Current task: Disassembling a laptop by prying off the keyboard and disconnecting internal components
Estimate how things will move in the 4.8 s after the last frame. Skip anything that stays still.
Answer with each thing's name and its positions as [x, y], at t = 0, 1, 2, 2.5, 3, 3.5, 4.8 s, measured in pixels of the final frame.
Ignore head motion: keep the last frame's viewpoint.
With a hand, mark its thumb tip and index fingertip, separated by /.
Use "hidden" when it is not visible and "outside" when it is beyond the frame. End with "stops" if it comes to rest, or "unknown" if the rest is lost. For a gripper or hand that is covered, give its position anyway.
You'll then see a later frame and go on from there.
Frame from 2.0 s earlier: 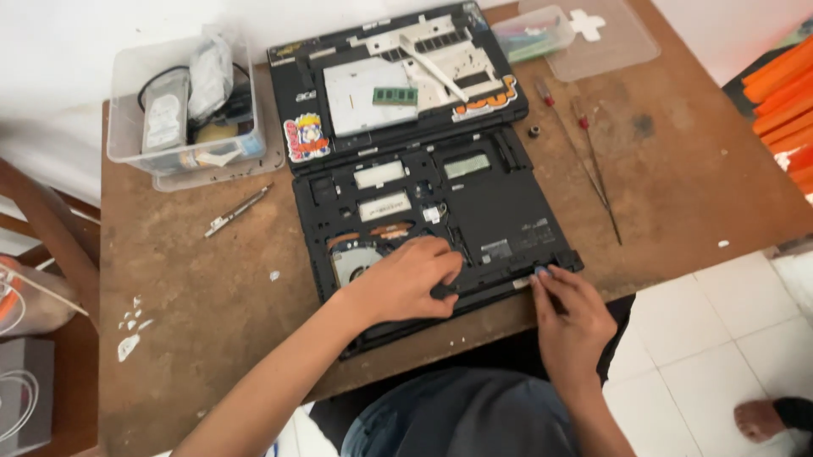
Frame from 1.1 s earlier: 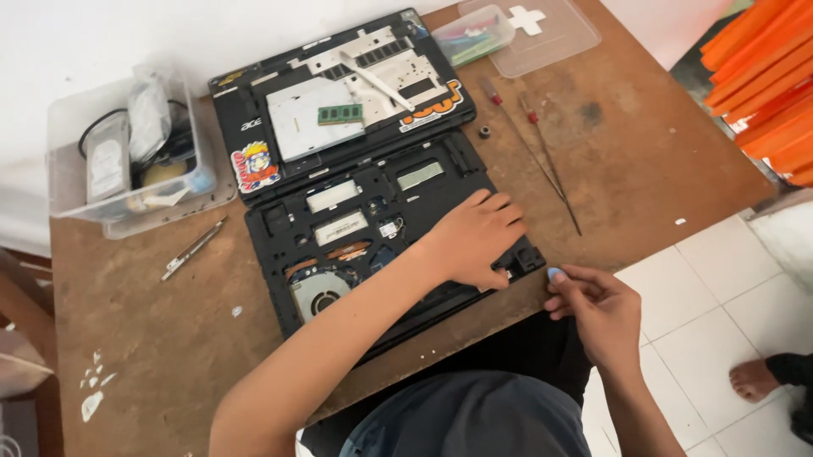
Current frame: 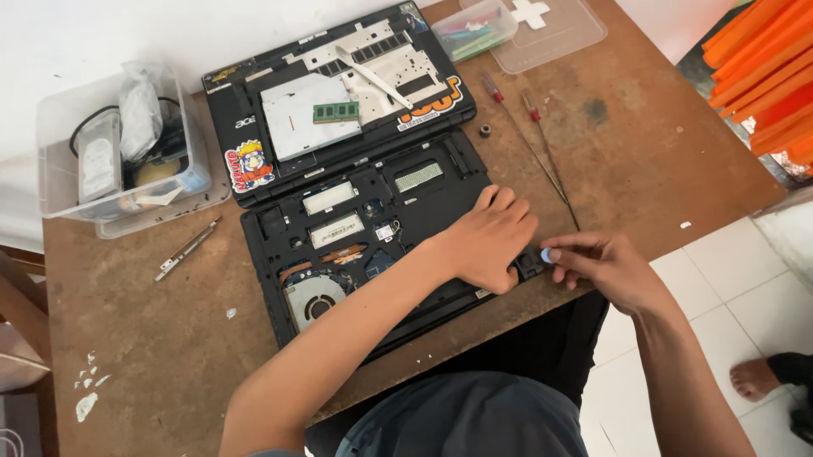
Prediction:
small blue pry pick: [547, 255] [546, 276] [533, 284] [526, 283] [506, 293] [470, 300] [453, 307]
left hand: [504, 266]/[509, 244] [504, 264]/[510, 245] [518, 272]/[525, 246] [516, 251]/[519, 251] [452, 302]/[483, 246] [405, 323]/[412, 277] [406, 306]/[412, 294]
right hand: [552, 261]/[547, 247] [550, 277]/[554, 269] [540, 284]/[537, 283] [532, 281]/[531, 281] [509, 291]/[516, 289] [465, 311]/[471, 296] [458, 311]/[457, 310]

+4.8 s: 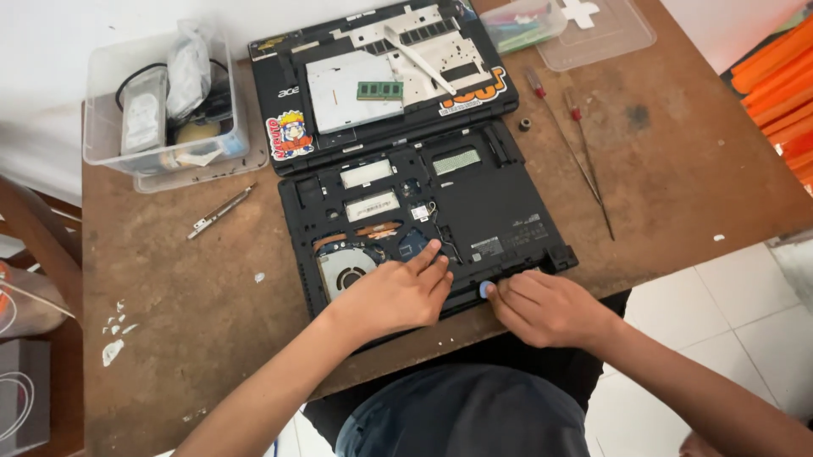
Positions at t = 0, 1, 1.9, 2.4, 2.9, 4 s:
black Lenovo laptop: [419, 232] [416, 231] [422, 228] [419, 226] [419, 228] [433, 244]
small blue pry pick: [485, 289] hidden [583, 286] [587, 279] [590, 271] hidden
left hand: [438, 284]/[444, 273] [443, 285]/[441, 282] [502, 289]/[530, 243] [536, 270]/[557, 228] [544, 273]/[550, 235] [325, 356]/[314, 282]
right hand: [490, 294]/[489, 293] [534, 282]/[539, 279] [580, 292]/[589, 290] [584, 275]/[586, 271] [573, 280]/[585, 262] [573, 296]/[590, 259]

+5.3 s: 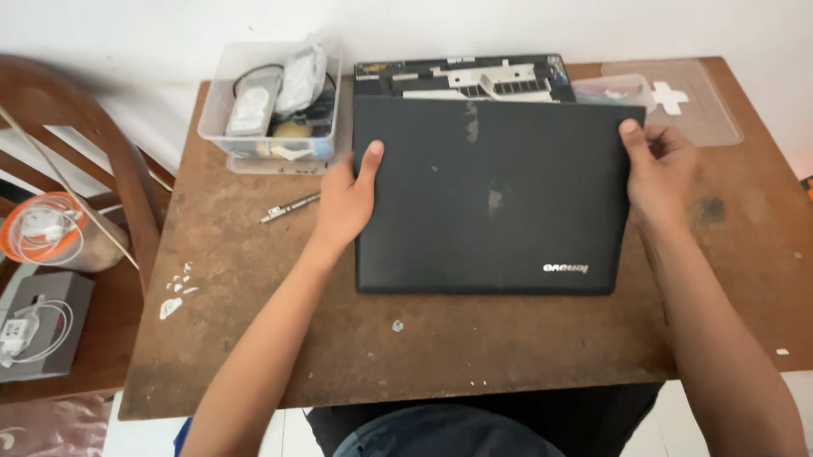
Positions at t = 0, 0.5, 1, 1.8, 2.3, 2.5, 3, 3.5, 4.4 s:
black Lenovo laptop: [493, 198] [489, 273] [482, 273] [481, 268] [484, 259] [484, 262] stops
small blue pry pick: hidden hidden hidden [623, 357] [588, 361] [581, 359] [634, 346] [636, 337] hidden
left hand: [376, 145]/[376, 176] [381, 220]/[358, 261] [387, 230]/[352, 254] [487, 373]/[524, 334] [502, 364]/[544, 325] [502, 366]/[543, 335] [500, 363]/[548, 339] [585, 358]/[621, 311] [612, 373]/[634, 322]
right hand: [631, 123]/[633, 139] [592, 197]/[596, 214] [580, 203]/[591, 200] [616, 358]/[626, 358] [590, 369]/[590, 367] [578, 359]/[581, 366] [631, 347]/[637, 357] [628, 349]/[636, 336] [634, 331]/[631, 300]

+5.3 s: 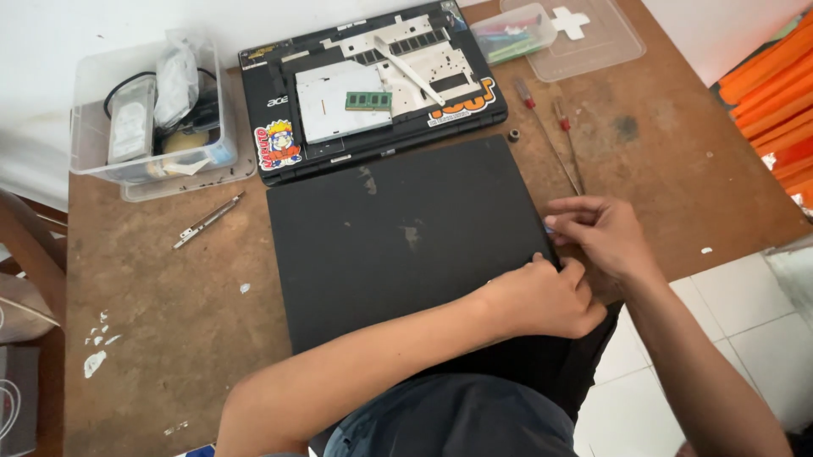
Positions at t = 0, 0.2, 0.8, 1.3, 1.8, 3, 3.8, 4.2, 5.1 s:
small blue pry pick: [550, 228] [538, 205] [536, 200] [555, 252] [553, 238] [539, 215] [523, 176] [531, 187] [550, 211]
left hand: [587, 301]/[576, 296] [584, 302]/[579, 297] [581, 305]/[579, 300] [574, 299]/[571, 315] [584, 307]/[576, 304] [557, 308]/[576, 306] [565, 309]/[589, 304] [559, 308]/[586, 307] [564, 300]/[593, 301]
right hand: [551, 227]/[552, 205] [539, 206]/[543, 187] [535, 197]/[536, 182] [557, 253]/[547, 241] [554, 238]/[553, 222] [544, 215]/[547, 193] [519, 172]/[529, 155] [551, 218]/[541, 218] [538, 218]/[532, 212]

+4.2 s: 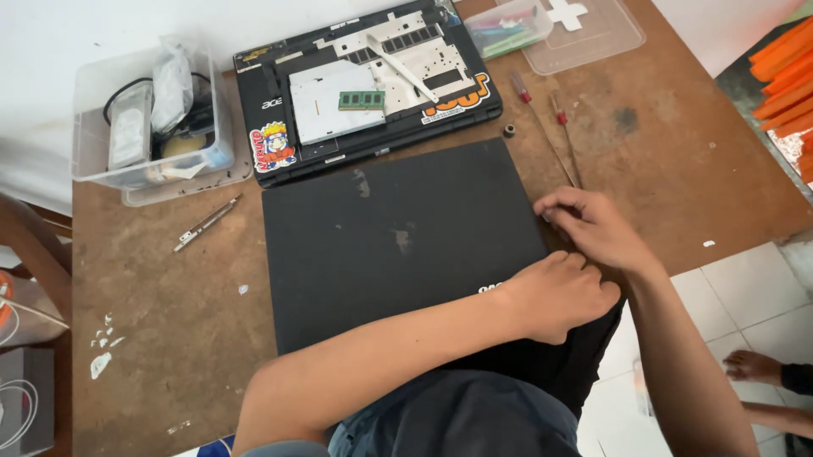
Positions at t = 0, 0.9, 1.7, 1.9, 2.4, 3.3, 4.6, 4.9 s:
small blue pry pick: [529, 182] [548, 206] stops
left hand: [557, 304]/[583, 303] [561, 297]/[590, 298] [561, 299]/[587, 299] [558, 296]/[586, 293] [482, 305]/[481, 305] [263, 230]/[280, 224] [270, 200]/[289, 209] [275, 202]/[251, 231]
right hand: [548, 214]/[538, 214] [536, 214]/[530, 208] [531, 214]/[531, 203] [530, 204]/[527, 195] [568, 267]/[534, 232] [533, 272]/[512, 253] [574, 149]/[565, 150] [595, 119]/[590, 103]

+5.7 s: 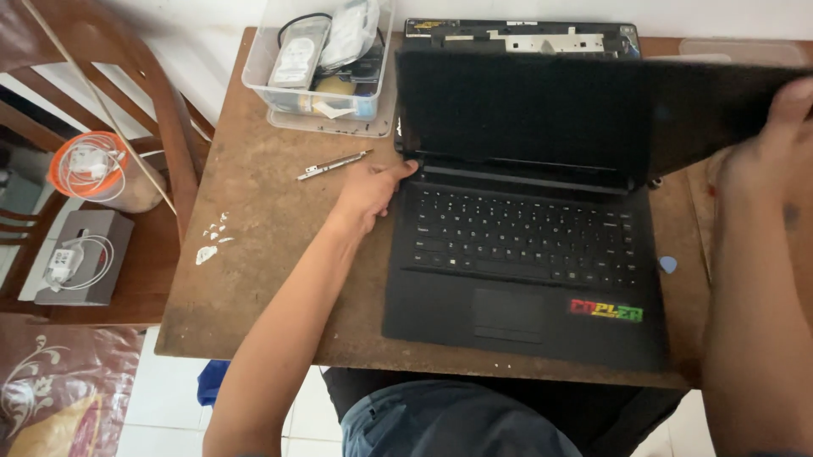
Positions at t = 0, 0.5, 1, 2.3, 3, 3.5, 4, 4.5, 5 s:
black Lenovo laptop: [525, 216] [532, 189] [530, 188] [525, 199] [516, 201] [516, 197] [526, 195] stops
left hand: [417, 160]/[385, 184] [417, 164]/[410, 188] [417, 164]/[419, 185] [429, 184]/[416, 161] [580, 183]/[567, 181] [572, 190]/[577, 177] [481, 232]/[470, 197] [491, 242]/[476, 198] [490, 241]/[478, 204]
right hand: [808, 93]/[799, 61] [770, 24]/outside outside/[720, 22] [635, 195]/[648, 187] [643, 204]/[646, 191] [650, 209]/[652, 189] [660, 232]/[646, 218] [580, 228]/[581, 212] [596, 217]/[586, 209]

